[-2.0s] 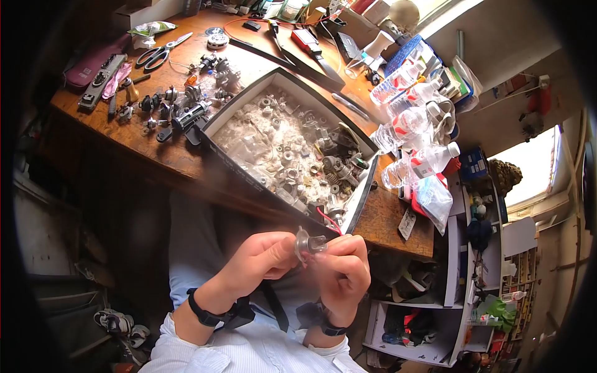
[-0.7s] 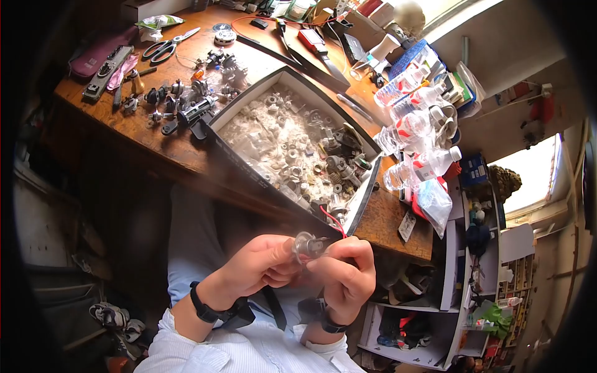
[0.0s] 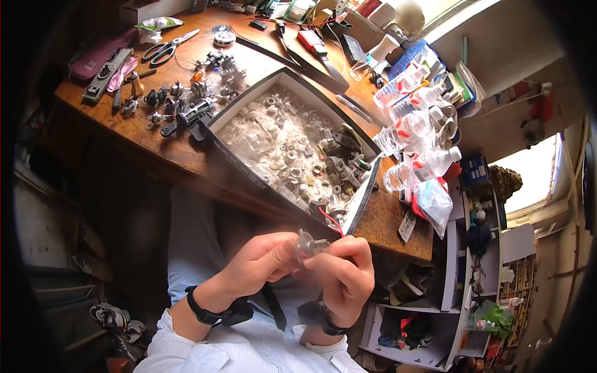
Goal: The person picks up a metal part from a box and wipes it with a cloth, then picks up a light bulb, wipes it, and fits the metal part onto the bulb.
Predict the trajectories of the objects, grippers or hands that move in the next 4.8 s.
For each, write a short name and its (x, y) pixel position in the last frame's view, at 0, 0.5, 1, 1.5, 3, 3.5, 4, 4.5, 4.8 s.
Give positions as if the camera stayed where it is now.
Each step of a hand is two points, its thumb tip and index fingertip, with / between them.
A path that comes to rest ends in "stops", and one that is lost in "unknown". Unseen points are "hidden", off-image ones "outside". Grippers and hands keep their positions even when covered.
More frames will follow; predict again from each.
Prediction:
halogen bulb with metal base: (307, 246) (293, 224) (302, 242) (302, 255) (299, 232) (318, 248) (317, 246) (312, 248) (312, 247)
dark red cloth: (306, 271) (362, 260) (310, 261) (316, 274) (310, 262) (333, 253) (322, 271) (329, 260) (319, 278)
left hand: (287, 239)/(307, 258) (276, 219)/(294, 235) (289, 241)/(306, 244) (293, 258)/(300, 257) (288, 242)/(291, 230) (306, 263)/(314, 241) (297, 257)/(312, 237) (304, 263)/(304, 244) (302, 258)/(300, 247)
right hand: (314, 260)/(312, 254) (407, 245)/(396, 242) (316, 261)/(331, 254) (303, 270)/(320, 263) (325, 250)/(320, 243) (329, 240)/(336, 233) (330, 246)/(337, 243) (333, 244)/(345, 239) (333, 255)/(341, 255)

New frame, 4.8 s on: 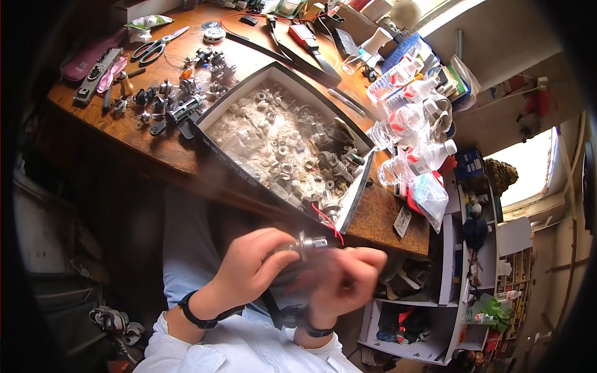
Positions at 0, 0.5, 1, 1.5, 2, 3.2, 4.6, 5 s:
halogen bulb with metal base: (304, 245) (302, 244) (299, 244) (300, 245) (303, 248) (294, 240) (272, 238) (278, 247)
dark red cloth: (312, 277) (313, 256) (319, 258) (304, 274) (339, 284) (307, 255) (331, 243) (301, 212)
left hand: (294, 257)/(292, 246) (290, 248)/(298, 266) (283, 246)/(294, 259) (291, 255)/(290, 243) (286, 246)/(301, 255) (276, 226)/(296, 242) (268, 239)/(281, 224) (285, 249)/(291, 232)
right hand: (326, 254)/(334, 253) (332, 238)/(339, 235) (336, 245)/(340, 241) (311, 251)/(319, 244) (367, 255)/(359, 252) (317, 245)/(318, 236) (372, 248)/(370, 234) (283, 251)/(291, 242)

